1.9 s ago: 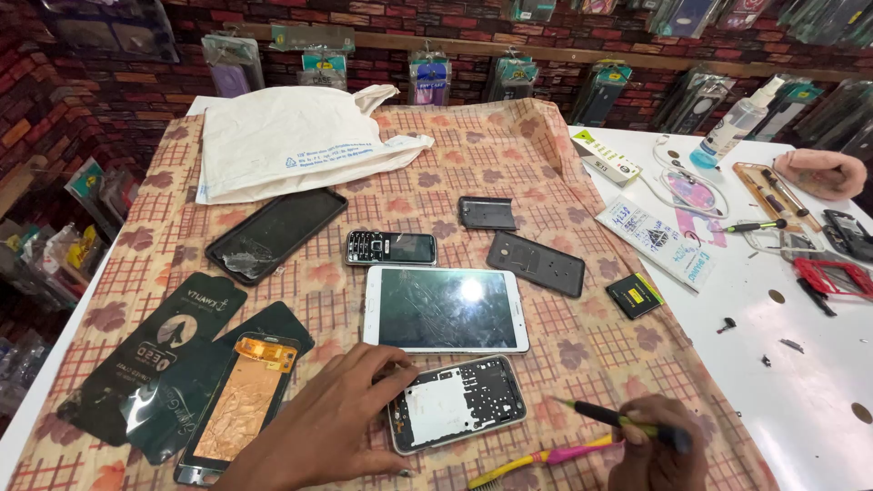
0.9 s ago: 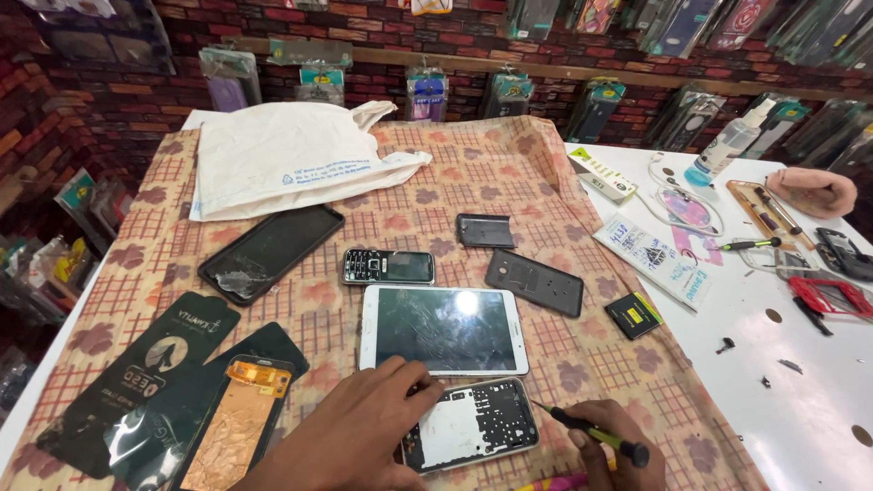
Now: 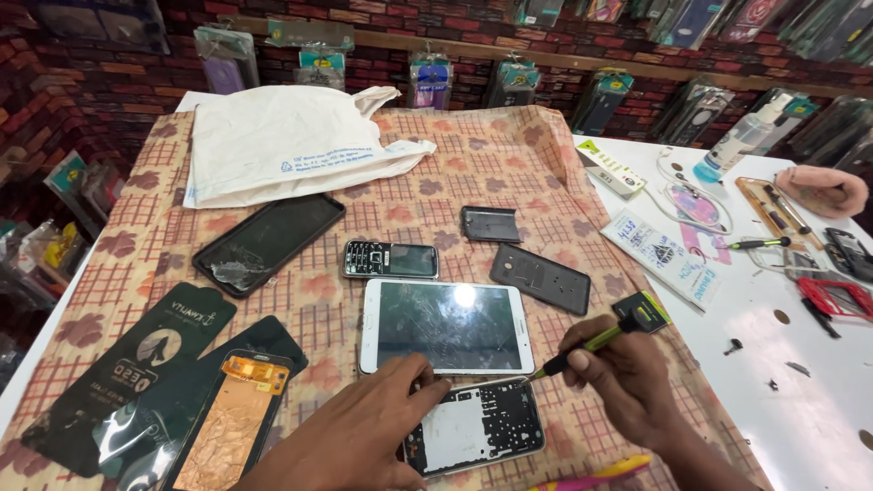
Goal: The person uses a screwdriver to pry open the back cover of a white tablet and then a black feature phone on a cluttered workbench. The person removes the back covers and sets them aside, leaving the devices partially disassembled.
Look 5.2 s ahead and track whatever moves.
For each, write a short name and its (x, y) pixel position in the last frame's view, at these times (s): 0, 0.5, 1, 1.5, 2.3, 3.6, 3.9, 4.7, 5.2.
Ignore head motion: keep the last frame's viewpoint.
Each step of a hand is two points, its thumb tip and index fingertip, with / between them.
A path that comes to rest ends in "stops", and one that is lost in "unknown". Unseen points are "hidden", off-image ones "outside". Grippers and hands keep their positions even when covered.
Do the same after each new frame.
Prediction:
black and green screwdriver: (589, 346) (595, 375) (579, 379) (568, 363) (555, 369) (583, 353) (602, 402) (583, 408) (609, 376)
left hand: (416, 490)/(444, 384) (416, 489)/(435, 388) (398, 487)/(428, 389) (393, 476)/(428, 386) (406, 477)/(426, 393) (408, 472)/(450, 384) (408, 476)/(454, 386) (400, 474)/(449, 389) (405, 444)/(444, 394)
right hand: (577, 354)/(566, 352) (572, 380)/(566, 362) (559, 388)/(553, 369) (553, 375)/(542, 370) (560, 372)/(534, 366) (571, 365)/(570, 345) (572, 397)/(603, 382) (557, 406)/(575, 389) (579, 380)/(595, 362)

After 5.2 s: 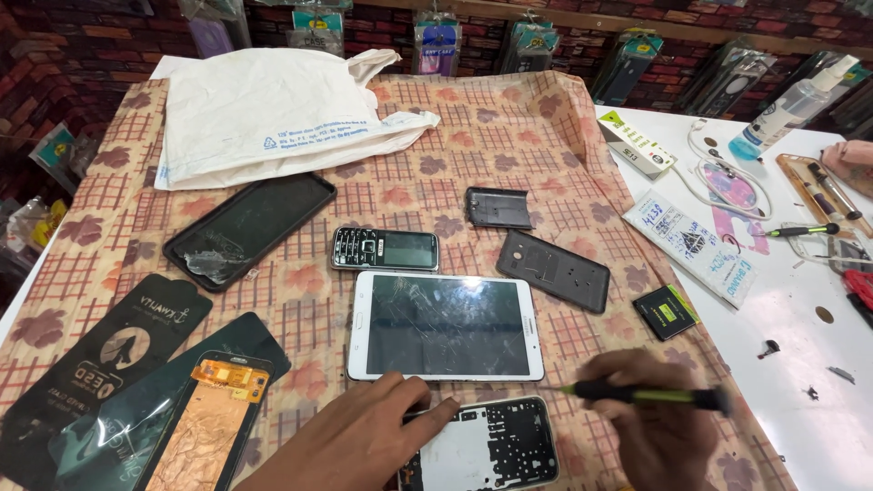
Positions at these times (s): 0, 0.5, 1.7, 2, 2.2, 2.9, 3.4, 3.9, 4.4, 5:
black and green screwdriver: (638, 394) (631, 364) (538, 459) (515, 482) (523, 422) (625, 344) (641, 352) (614, 356) (582, 396) (576, 403)
white tablet with cracked screen: (445, 326) (445, 326) (457, 344) (455, 342) (450, 321) (463, 395) (455, 403) (447, 406) (449, 415) (449, 416)
opened smartphone with exposed inner frame: (479, 445) (482, 446) (471, 450) (472, 448) (474, 401) (528, 305) stops
dark grey smartphone back cover: (552, 271) (552, 271) (552, 271) (552, 271) (552, 271) (559, 260) stops
left hand: (402, 459)/(446, 402) outside/(439, 404) (381, 340)/(377, 324) (363, 333)/(367, 321) (343, 331)/(345, 306) (370, 358)/(378, 319) (376, 373)/(373, 339) (376, 476)/(347, 317) outside/(350, 336) outside/(395, 338)
right hand: (602, 396)/(622, 377) (601, 354)/(598, 342) (536, 475)/(512, 445) (514, 482)/(498, 455) (527, 446)/(509, 421) (594, 322)/(596, 307) (604, 332)/(584, 313) (582, 373)/(581, 378) (553, 422)/(567, 422) (548, 430)/(558, 426)

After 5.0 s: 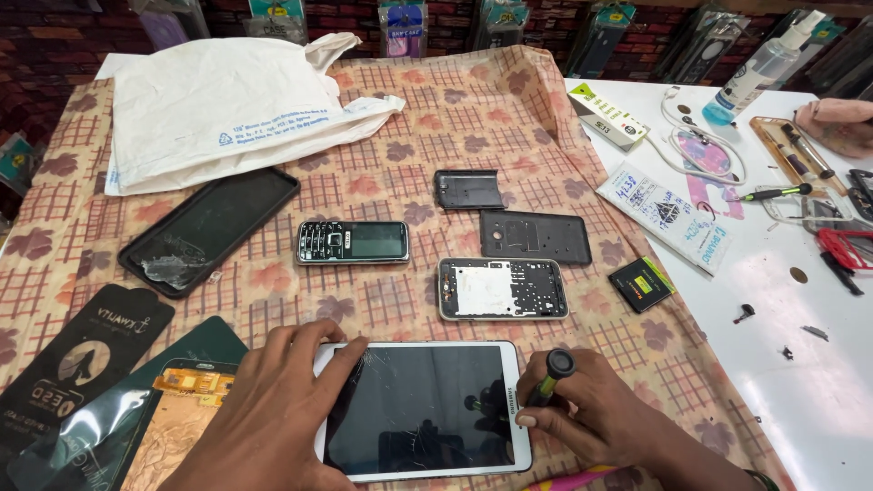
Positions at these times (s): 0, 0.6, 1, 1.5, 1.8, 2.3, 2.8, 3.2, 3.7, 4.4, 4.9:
black and green screwdriver: (547, 386) (557, 373) (589, 313) (589, 338) (573, 356) (550, 422) (571, 473) outside (524, 486) (530, 463) (540, 471)
white tablet with cracked screen: (420, 409) (419, 408) (418, 407) (430, 403) (458, 395) (468, 392) (460, 399) (462, 391) (462, 387) (459, 382) (470, 384)
left hand: outside/(362, 334) outside/(346, 338) (354, 490)/(326, 338) outside/(343, 334) (397, 490)/(370, 324) outside/(383, 337) outside/(368, 357) (349, 474)/(366, 354) (350, 468)/(366, 360) (329, 480)/(369, 366) (364, 470)/(375, 371)
right hand: (519, 415)/(531, 410) (528, 392)/(536, 388) (559, 323)/(563, 330) (550, 341)/(543, 326) (534, 366)/(531, 351) (528, 429)/(537, 413) (537, 483)/(545, 457) (546, 490)/(551, 482) (524, 485)/(536, 477) (541, 476)/(537, 460) (531, 470)/(550, 464)

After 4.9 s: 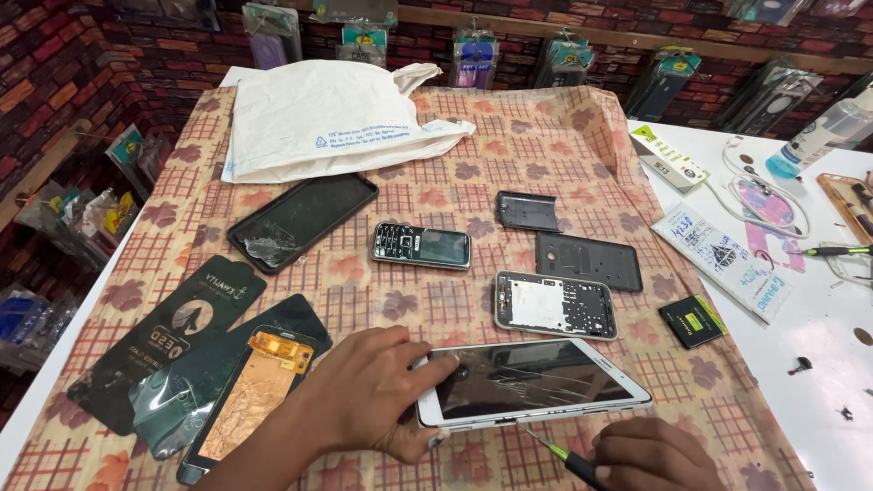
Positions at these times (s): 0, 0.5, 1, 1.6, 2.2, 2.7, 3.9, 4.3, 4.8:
black and green screwdriver: (587, 472) (589, 482) (585, 484) (561, 471) (587, 460) (620, 467) (645, 453) (664, 458) (742, 414)
white tablet with cracked screen: (528, 382) (543, 388) (545, 386) (547, 376) (544, 372) (546, 369) (551, 371) (552, 378) (532, 361)
left hand: (427, 442)/(441, 359) (464, 455)/(457, 375) (468, 448)/(458, 379) (463, 433)/(455, 375) (464, 428)/(451, 362) (473, 420)/(457, 375) (476, 427)/(483, 392) (468, 429)/(475, 395) (420, 386)/(437, 356)
right hand: (577, 471)/(597, 466) (568, 468)/(583, 454) (586, 481)/(581, 454) (565, 480)/(558, 459) (587, 471)/(594, 447) (570, 443)/(582, 431) (627, 459)/(620, 422) (643, 449)/(644, 412) (712, 394)/(694, 376)

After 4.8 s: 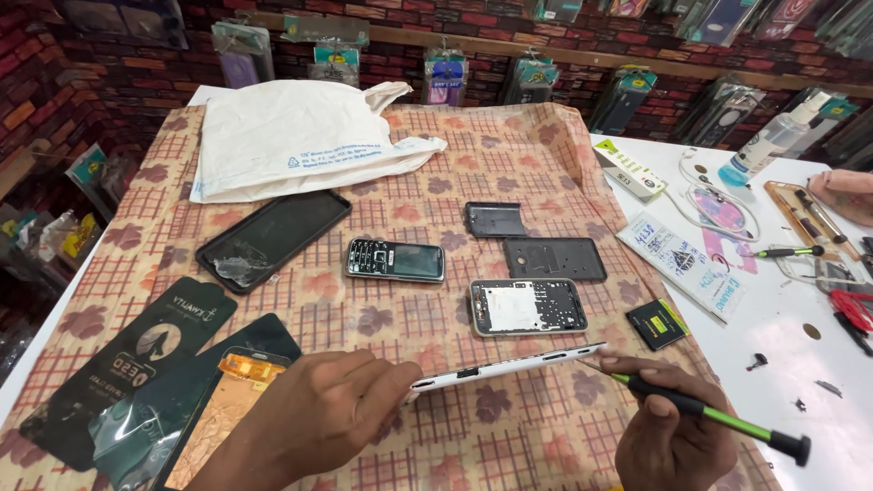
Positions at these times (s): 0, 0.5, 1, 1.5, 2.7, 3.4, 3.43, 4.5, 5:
black and green screwdriver: (696, 409) (687, 413) (670, 450) (656, 463) (615, 474) (584, 471) (584, 472) (552, 487) (550, 485)
white tablet with cracked screen: (502, 368) (483, 374) (482, 382) (472, 390) (460, 391) (467, 390) (467, 390) (483, 395) (489, 395)
left hand: (393, 398)/(409, 368) (432, 410)/(441, 374) (419, 437)/(439, 405) (406, 430)/(420, 402) (400, 436)/(415, 400) (409, 433)/(423, 405) (410, 433)/(424, 405) (400, 454)/(437, 376) (411, 457)/(438, 375)
right hand: (667, 391)/(652, 375) (652, 399)/(642, 381) (639, 432)/(634, 409) (649, 433)/(629, 419) (623, 471)/(622, 456) (567, 468)/(578, 454) (564, 465)/(566, 448) (558, 478)/(543, 462) (536, 483)/(525, 456)

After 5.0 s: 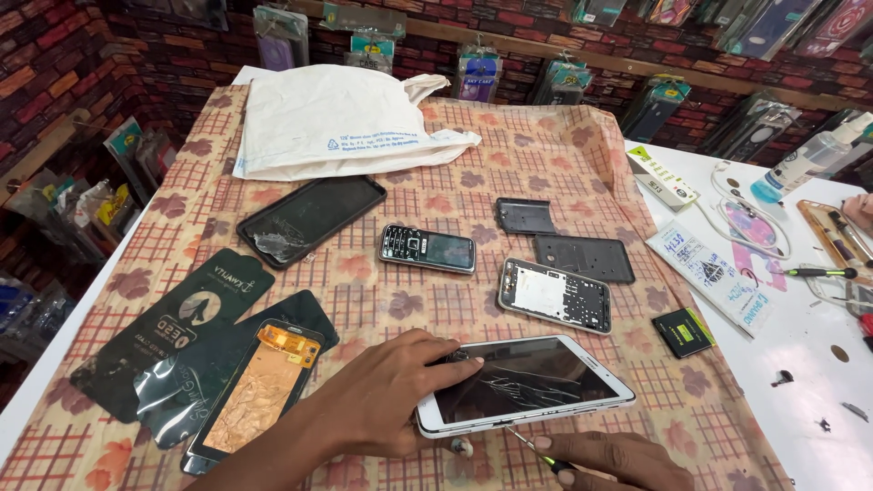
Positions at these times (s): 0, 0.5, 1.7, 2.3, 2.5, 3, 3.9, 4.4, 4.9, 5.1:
black and green screwdriver: (573, 477) (576, 474) (655, 436) (618, 425) (609, 434) (602, 426) (565, 438) (593, 421) (668, 458) (691, 466)
white tablet with cracked screen: (520, 385) (522, 385) (511, 399) (499, 376) (496, 377) (417, 348) (442, 394) (469, 381) (480, 367) (483, 367)
left hand: (442, 437)/(470, 362) (437, 447)/(471, 365) (435, 439)/(469, 389) (462, 360)/(412, 284) (477, 368)/(402, 297) (467, 397)/(391, 235) (471, 469)/(483, 351) (397, 435)/(450, 370) (410, 396)/(448, 359) (412, 397)/(447, 360)
right hand: (558, 475)/(549, 447) (570, 473)/(564, 457) (663, 430)/(650, 411) (579, 420)/(588, 419) (570, 429)/(570, 423) (559, 442)/(565, 424) (550, 480)/(552, 449) (568, 447)/(579, 432) (697, 460)/(634, 406) (640, 419)/(647, 411)

